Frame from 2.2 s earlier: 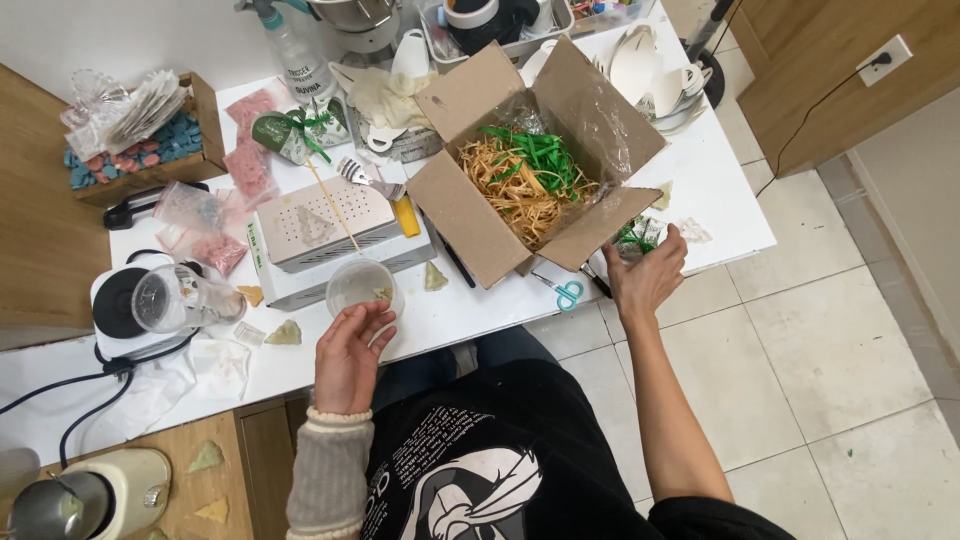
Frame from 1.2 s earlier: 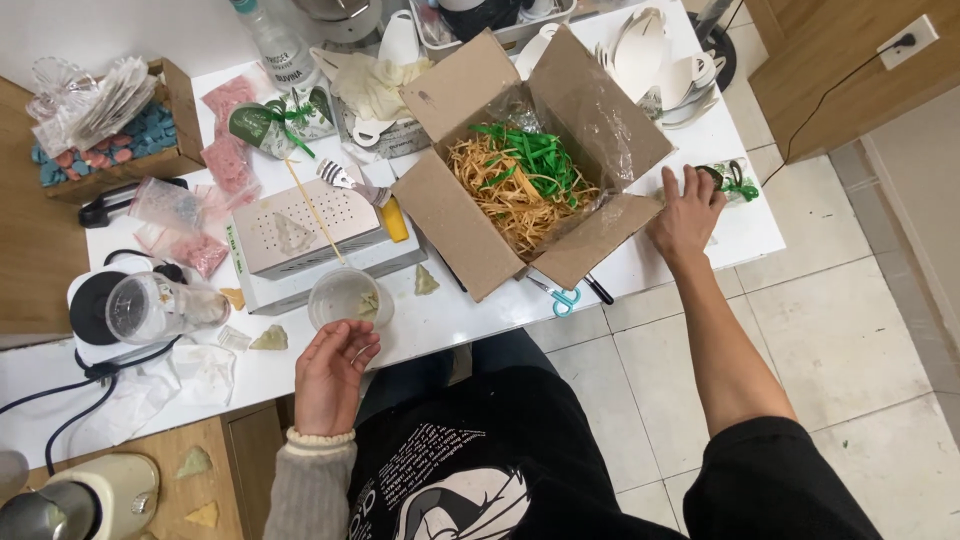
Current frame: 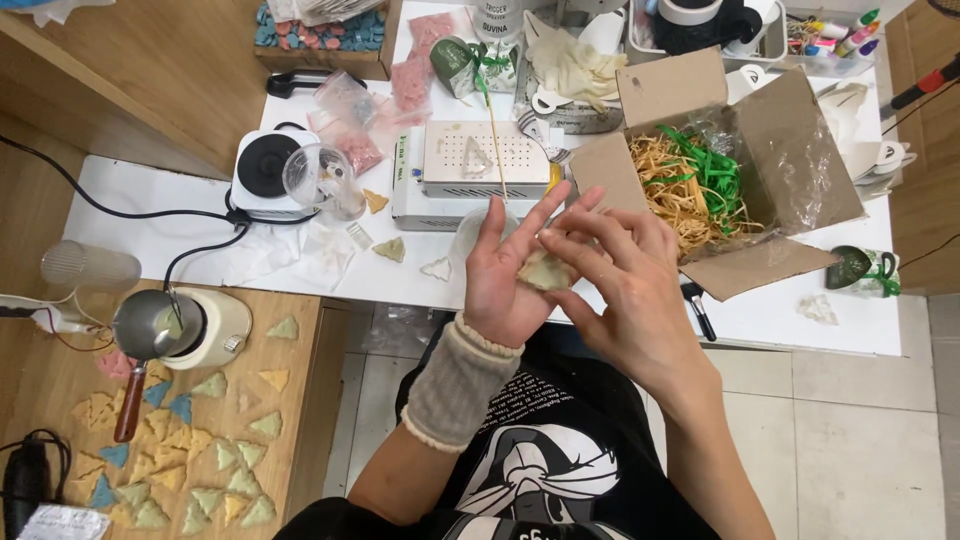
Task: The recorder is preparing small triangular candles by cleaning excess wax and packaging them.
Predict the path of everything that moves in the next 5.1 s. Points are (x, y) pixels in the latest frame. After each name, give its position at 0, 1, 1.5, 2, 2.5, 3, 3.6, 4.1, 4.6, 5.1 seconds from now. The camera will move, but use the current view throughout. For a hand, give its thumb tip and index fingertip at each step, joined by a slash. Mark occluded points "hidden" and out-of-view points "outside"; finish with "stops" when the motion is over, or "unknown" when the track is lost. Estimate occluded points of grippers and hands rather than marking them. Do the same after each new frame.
pale green triangular candle: (546, 272) (516, 232) (426, 236) (437, 242) (487, 227) (497, 242) (500, 243) (501, 249) stops
wooden skewer: (495, 143) (495, 143) (486, 147) (526, 147) (588, 209) (589, 249) (596, 252) (611, 247) (605, 247) (605, 241)
left hand: (485, 199)/(570, 182) (492, 230)/(497, 183) (406, 241)/(416, 213) (410, 245)/(421, 215) (462, 232)/(480, 199) (476, 219)/(508, 226) (480, 222)/(508, 235) (479, 223)/(508, 237) (485, 229)/(514, 243) (485, 232)/(515, 246)
right hand: (556, 299)/(546, 235) (534, 259)/(541, 221) (499, 187)/(511, 190) (534, 185)/(523, 167) (573, 210)/(562, 213) (519, 253)/(525, 251) (512, 253)/(525, 258) (523, 247)/(535, 256) stops

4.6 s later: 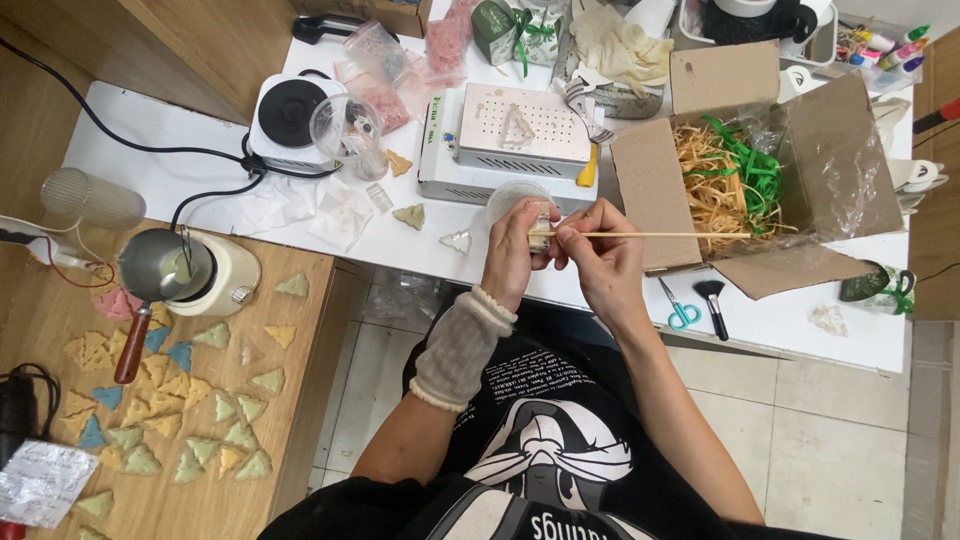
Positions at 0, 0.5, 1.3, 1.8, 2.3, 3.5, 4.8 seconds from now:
pale green triangular candle: (538, 233) (539, 232) (534, 239) (527, 222) (515, 213) (505, 211) (526, 210)
wooden skewer: (645, 234) (646, 228) (636, 248) (623, 245) (576, 267) (595, 255) (545, 290)
left hand: (528, 202)/(556, 219) (527, 205)/(556, 223) (525, 209)/(553, 226) (509, 194)/(529, 205) (505, 192)/(498, 203) (496, 198)/(507, 186) (502, 182)/(533, 187)
right hand: (562, 227)/(574, 239) (565, 228)/(577, 240) (562, 241)/(575, 250) (561, 227)/(569, 230) (541, 231)/(541, 230) (553, 224)/(554, 225) (516, 251)/(529, 228)

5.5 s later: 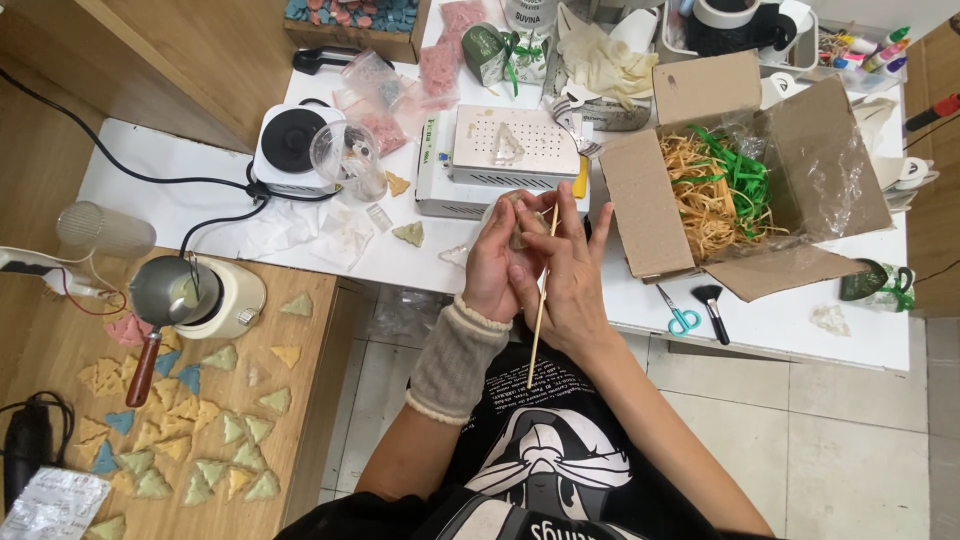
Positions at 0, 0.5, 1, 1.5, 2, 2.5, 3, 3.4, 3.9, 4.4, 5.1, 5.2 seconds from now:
pale green triangular candle: (523, 225) (531, 221) (564, 252) (570, 307) (543, 291) stops
wooden skewer: (543, 295) (567, 309) (636, 302) (603, 342) (585, 361) (447, 427) (394, 434) (336, 466) outside outside outside outside
pale green triangular candle: hidden hidden hidden outside outside outside outside outside outside outside outside (161, 534)
left hand: (499, 198)/(531, 203) (507, 198)/(543, 196) (540, 229)/(570, 215) (415, 287)/(422, 291) (304, 415)/(310, 406) (253, 428)/(227, 421) outside outside outside outside outside (204, 512)/(144, 529)
right hand: (512, 261)/(532, 241) (524, 263)/(551, 239) (562, 276)/(594, 256) (577, 322)/(586, 310) (548, 326)/(555, 316) (397, 398)/(400, 399) (339, 424)/(340, 422) (286, 461)/(283, 459) outside/(213, 536) outside outside outside

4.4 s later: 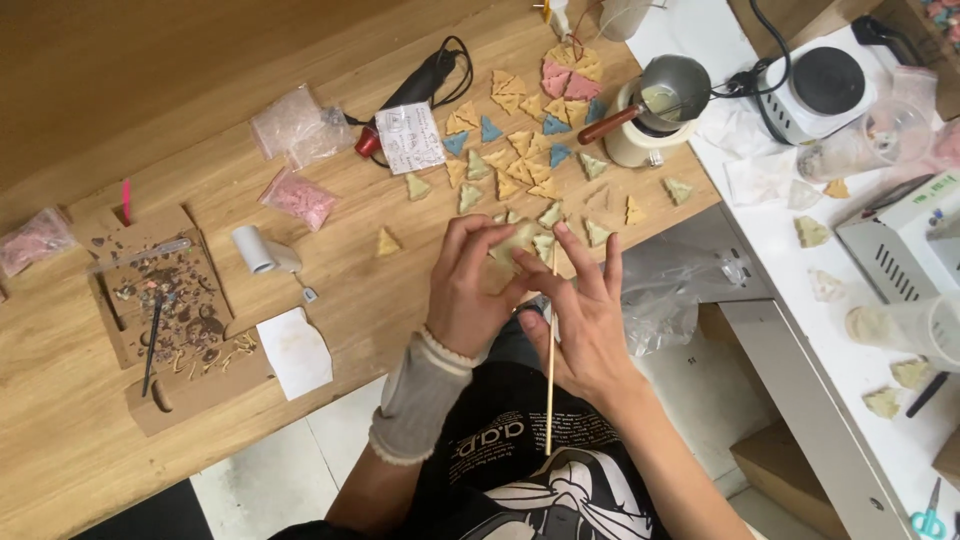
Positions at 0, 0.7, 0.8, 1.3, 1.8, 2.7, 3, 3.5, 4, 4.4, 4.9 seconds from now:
wooden skewer: (552, 348) (600, 350) (614, 362) (611, 354) (572, 366) (590, 391) (877, 444) (853, 416) (898, 385) (873, 409) (848, 419)
pale green triangular candle: (513, 245) (566, 250) (524, 245) (459, 254) stops
yellow triangular candle: (387, 241) (387, 241) (387, 241) (422, 244) (469, 248) (583, 252) (621, 283) (680, 306) (699, 324) (698, 328) (705, 330)
left hand: (532, 273)/(509, 229) (575, 282)/(559, 238) (545, 262)/(518, 230) (442, 258)/(394, 239) (490, 254)/(460, 245) (596, 284)/(572, 263) (634, 306)/(619, 260) (675, 327)/(686, 263) (691, 347)/(710, 285) (692, 348)/(699, 302) (704, 354)/(704, 300)
right hand: (518, 311)/(527, 280) (565, 304)/(572, 280) (577, 305)/(577, 285) (587, 294)/(584, 284) (550, 308)/(538, 298) (577, 314)/(595, 304) (882, 366)/(791, 253) (735, 343)/(745, 323) (757, 329)/(743, 323) (757, 325)/(753, 326) (756, 325)/(756, 325)

